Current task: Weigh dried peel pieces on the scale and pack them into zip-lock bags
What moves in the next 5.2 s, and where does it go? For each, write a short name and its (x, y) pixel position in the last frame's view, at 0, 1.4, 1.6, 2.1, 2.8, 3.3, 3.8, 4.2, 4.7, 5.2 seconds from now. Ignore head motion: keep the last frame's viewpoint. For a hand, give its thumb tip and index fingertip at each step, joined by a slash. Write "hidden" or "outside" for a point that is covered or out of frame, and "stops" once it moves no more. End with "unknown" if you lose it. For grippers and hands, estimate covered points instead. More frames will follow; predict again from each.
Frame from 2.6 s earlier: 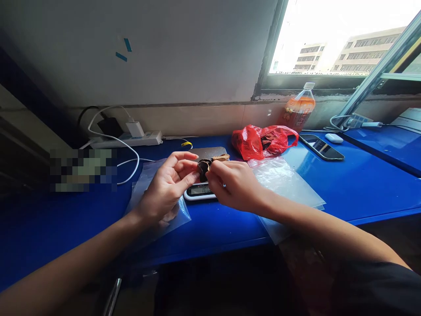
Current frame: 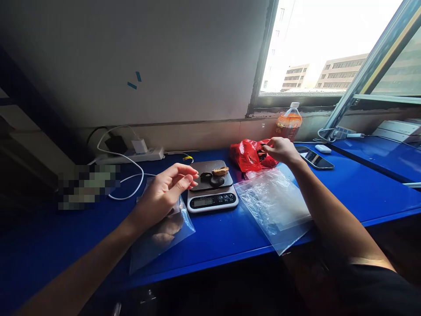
clear zip-lock bag: (273, 209) (273, 216) (274, 216) (274, 219) (236, 258) (226, 263) (226, 267) (219, 263) (231, 266) (205, 263)
left hand: (193, 177)/(196, 176) (206, 211)/(214, 206) (206, 212)/(214, 207) (206, 211)/(214, 206) (205, 209)/(210, 211) (203, 204)/(209, 207) (200, 203)/(209, 208) (203, 221)/(209, 211) (208, 212)/(211, 212) (207, 206)/(201, 207)
right hand: (265, 148)/(267, 151) (244, 190)/(238, 187) (244, 191)/(238, 187) (242, 191)/(241, 192) (217, 212)/(218, 209) (211, 214)/(215, 210) (215, 214)/(215, 212) (215, 213)/(214, 213) (211, 218)/(214, 213) (211, 221)/(208, 206)

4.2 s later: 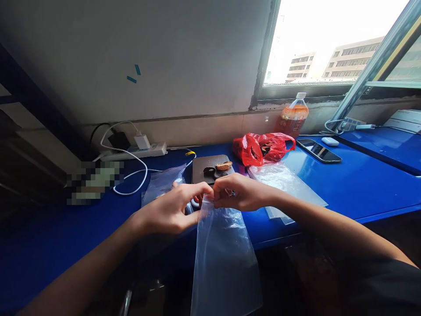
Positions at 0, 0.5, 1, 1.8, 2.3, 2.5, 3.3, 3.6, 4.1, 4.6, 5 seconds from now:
clear zip-lock bag: (225, 256) (237, 260) (206, 256) (231, 253) (226, 251) (214, 250) (189, 236) (180, 241) (195, 206) (184, 214) (183, 199)
left hand: (207, 215)/(213, 205) (212, 206)/(215, 206) (211, 200)/(205, 202) (186, 223)/(203, 216) (196, 220)/(191, 216) (201, 209)/(196, 209) (185, 187)/(179, 190) (183, 179)/(182, 173) (212, 240)/(211, 165) (192, 234)/(210, 173) (193, 211)/(202, 166)
right hand: (219, 207)/(218, 207) (216, 212)/(218, 207) (215, 215)/(212, 200) (217, 210)/(216, 208) (218, 209)/(216, 208) (218, 211)/(213, 207) (220, 217)/(225, 206) (226, 216)/(225, 216) (206, 221)/(211, 222) (214, 235)/(184, 222) (222, 184)/(216, 179)

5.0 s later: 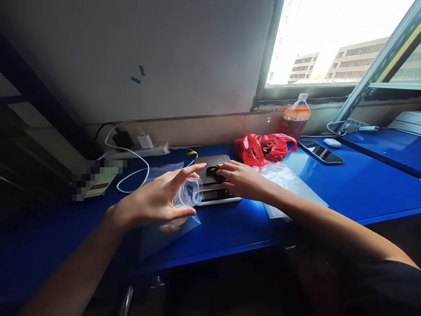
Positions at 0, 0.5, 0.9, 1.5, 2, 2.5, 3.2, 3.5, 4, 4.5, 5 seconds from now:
clear zip-lock bag: (184, 197) (187, 196) (188, 196) (192, 193) stops
dark curled dried peel: (215, 173) (218, 175) (215, 176) (217, 174) (219, 172) (222, 177) (222, 179) (201, 188) (194, 191) (194, 193) hidden
tan dried peel piece: (224, 167) (222, 168) hidden hidden hidden (219, 168) (219, 168) (220, 168) (221, 167) (215, 168) (211, 173)
left hand: (194, 209)/(203, 165) (196, 211)/(208, 169) (200, 211)/(207, 164) (203, 208)/(207, 162) (204, 207)/(208, 161) (203, 206)/(207, 163) (202, 208)/(208, 166) (206, 212)/(211, 167) (202, 205)/(206, 162) stops
right hand: (223, 184)/(217, 178) (223, 188)/(222, 181) (217, 178)/(221, 182) (217, 175)/(215, 170) (219, 176)/(217, 170) (225, 181)/(221, 179) (221, 182)/(223, 183) (207, 191)/(200, 189) (225, 168)/(223, 165) (222, 173)/(220, 172) (219, 174)/(217, 173)

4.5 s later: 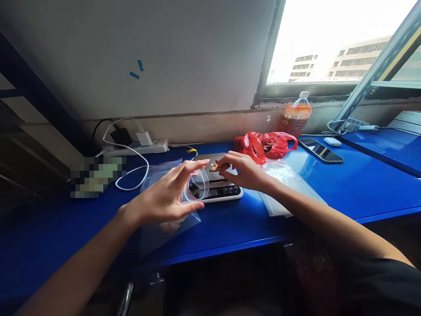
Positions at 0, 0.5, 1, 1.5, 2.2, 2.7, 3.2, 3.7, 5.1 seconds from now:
clear zip-lock bag: (192, 190) (191, 190) (192, 194) (192, 194) (132, 175) (149, 186) (187, 166) (194, 170) (233, 237)
dark curled dried peel: (193, 190) hidden hidden hidden (155, 192) (173, 202) (202, 193) (209, 192) (252, 253)
tan dried peel piece: (214, 166) (210, 171) (206, 180) (201, 184) (140, 203) (148, 211) (187, 198) (192, 201) (230, 261)
left hand: (201, 205)/(208, 163) (201, 203)/(210, 166) (201, 205)/(214, 170) (203, 206)/(213, 168) (72, 113)/(121, 106) (97, 128)/(144, 132) (151, 136)/(174, 138) (166, 146)/(177, 148) (208, 194)/(202, 205)
right hand: (222, 171)/(219, 170) (218, 172)/(217, 171) (209, 186)/(217, 186) (208, 190)/(214, 194) unknown

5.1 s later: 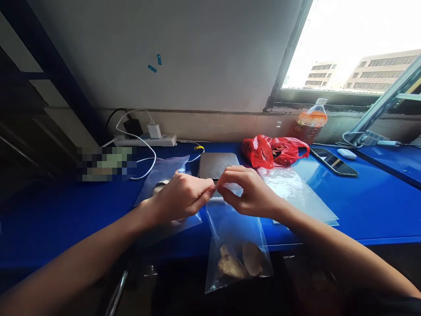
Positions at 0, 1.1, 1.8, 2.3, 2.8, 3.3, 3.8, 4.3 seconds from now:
clear zip-lock bag: (235, 239) (210, 209) (129, 139) (161, 170) (160, 170) (167, 180) (171, 179) (171, 179)
dark curled dried peel: (253, 258) (224, 236) (150, 173) (167, 182) (163, 184) (162, 199) (167, 196) (166, 197)
tan dried peel piece: (230, 263) (200, 241) (139, 174) (149, 188) (144, 188) (164, 187) stops
left hand: (213, 192)/(206, 202) (183, 168)/(175, 187) (96, 113)/(116, 119) (153, 139)/(153, 140) (153, 139)/(152, 140) (164, 144)/(164, 144) (165, 143)/(167, 143) (164, 145)/(167, 145)
right hand: (221, 192)/(222, 197) (235, 170)/(241, 166) (282, 137)/(278, 132) (280, 143)/(276, 141) (275, 148)/(271, 148) (268, 144)/(266, 145) (283, 151)/(274, 149) (269, 154)/(268, 155)

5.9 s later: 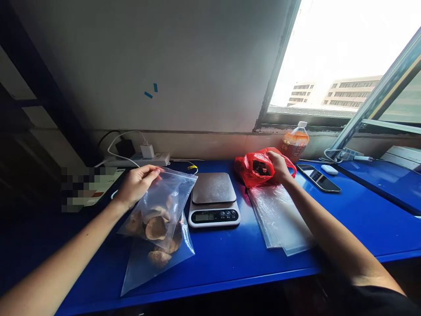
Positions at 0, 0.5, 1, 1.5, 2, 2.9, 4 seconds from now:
clear zip-lock bag: (164, 208) (165, 207) (165, 208) (165, 209) (167, 209) (166, 213) (154, 224)
dark dried peel pieces: hidden hidden hidden hidden hidden (280, 157) (212, 196)
left hand: (163, 172)/(165, 172) (159, 170)/(161, 169) (162, 172)/(163, 172) (162, 173)/(164, 172) (164, 174)/(166, 173) (165, 174)/(167, 174) (213, 204)/(210, 186)

